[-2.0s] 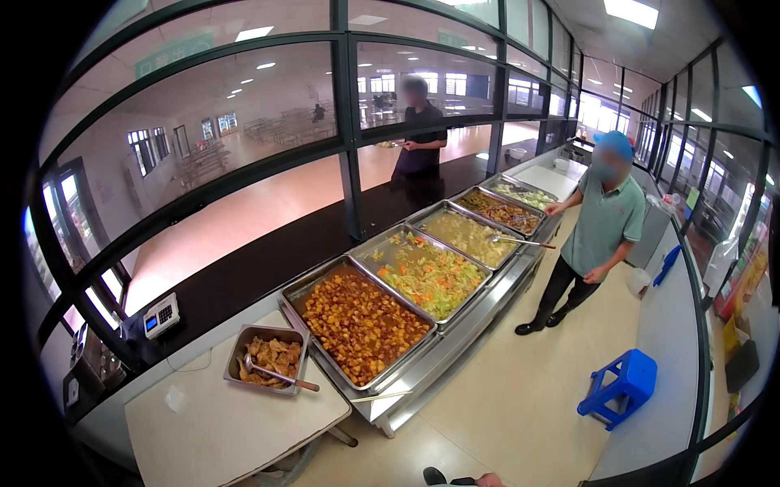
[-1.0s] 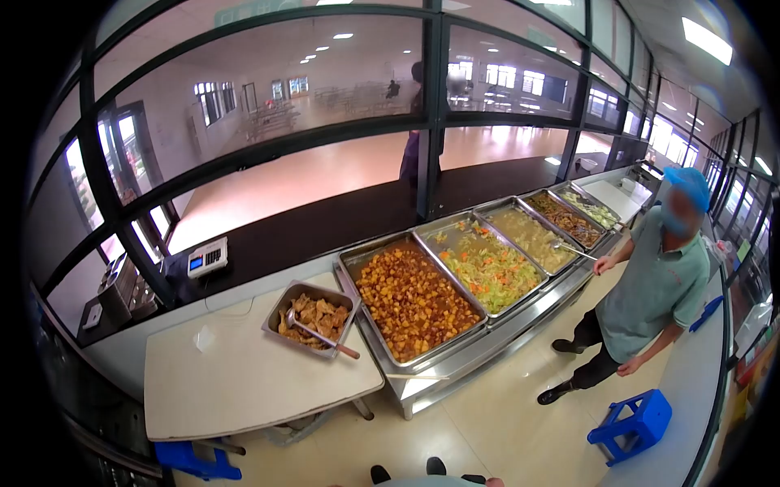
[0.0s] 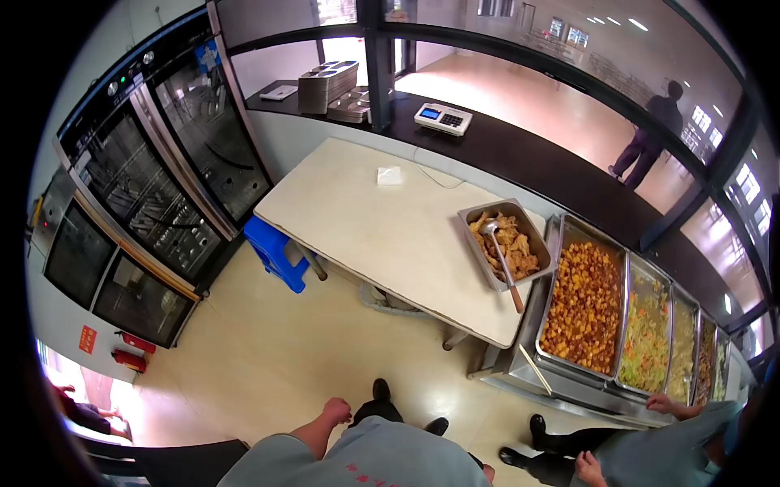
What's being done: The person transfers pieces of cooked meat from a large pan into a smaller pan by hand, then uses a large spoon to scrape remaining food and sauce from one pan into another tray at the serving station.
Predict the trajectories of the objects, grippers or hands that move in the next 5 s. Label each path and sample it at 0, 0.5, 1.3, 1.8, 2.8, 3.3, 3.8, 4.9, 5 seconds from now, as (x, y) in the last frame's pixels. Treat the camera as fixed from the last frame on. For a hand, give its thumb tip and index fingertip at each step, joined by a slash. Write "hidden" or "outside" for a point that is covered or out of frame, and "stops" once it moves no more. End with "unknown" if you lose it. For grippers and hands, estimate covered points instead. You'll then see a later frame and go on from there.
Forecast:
small steel pan of cooked meat: (506, 243) (506, 243) (507, 244) (509, 241) (523, 237) stops
left hand: (349, 410)/(350, 412) (324, 372)/(326, 372) (422, 244)/(423, 242) (479, 211)/(480, 213) (412, 246)/(414, 249) (391, 232)/(392, 233) (372, 226)/(377, 222) (381, 234)/(372, 243) (381, 234)/(372, 243)
right hand: (481, 450)/(483, 454) (464, 394)/(464, 400) (502, 287)/(501, 288) (491, 275)/(488, 275) (464, 317)/(461, 323) (428, 346)/(426, 350) (367, 394)/(364, 397) (350, 360)/(346, 363) (350, 364)/(348, 370)

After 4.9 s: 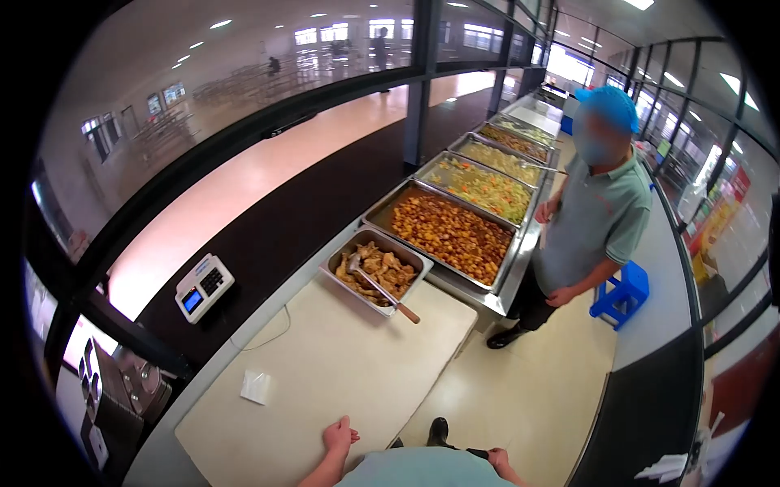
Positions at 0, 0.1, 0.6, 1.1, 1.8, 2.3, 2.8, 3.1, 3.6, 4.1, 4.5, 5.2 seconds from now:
right hand: (484, 452)/(485, 455) (484, 452)/(486, 455) (483, 442)/(487, 439) (485, 440)/(488, 439) (497, 463)/(497, 462) (497, 462)/(497, 461) (491, 461)/(495, 462) (502, 445)/(503, 457) (506, 446)/(506, 450) (502, 455)/(505, 456) (498, 450)/(502, 452) (491, 452)/(494, 454)

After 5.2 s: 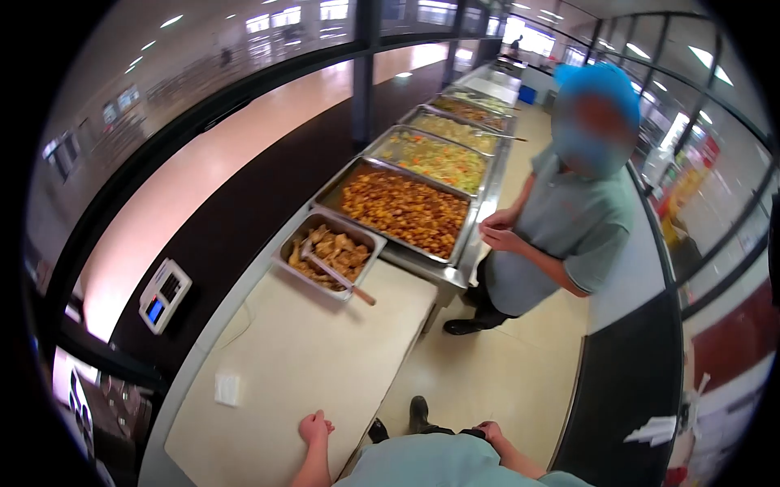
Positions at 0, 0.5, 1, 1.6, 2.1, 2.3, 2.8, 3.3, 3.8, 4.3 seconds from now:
right hand: (470, 430)/(474, 431) (687, 321)/(684, 328) (500, 407)/(500, 415) (480, 419)/(485, 420) (476, 423)/(480, 424) (474, 426)/(479, 428) (476, 429)/(480, 430) stops

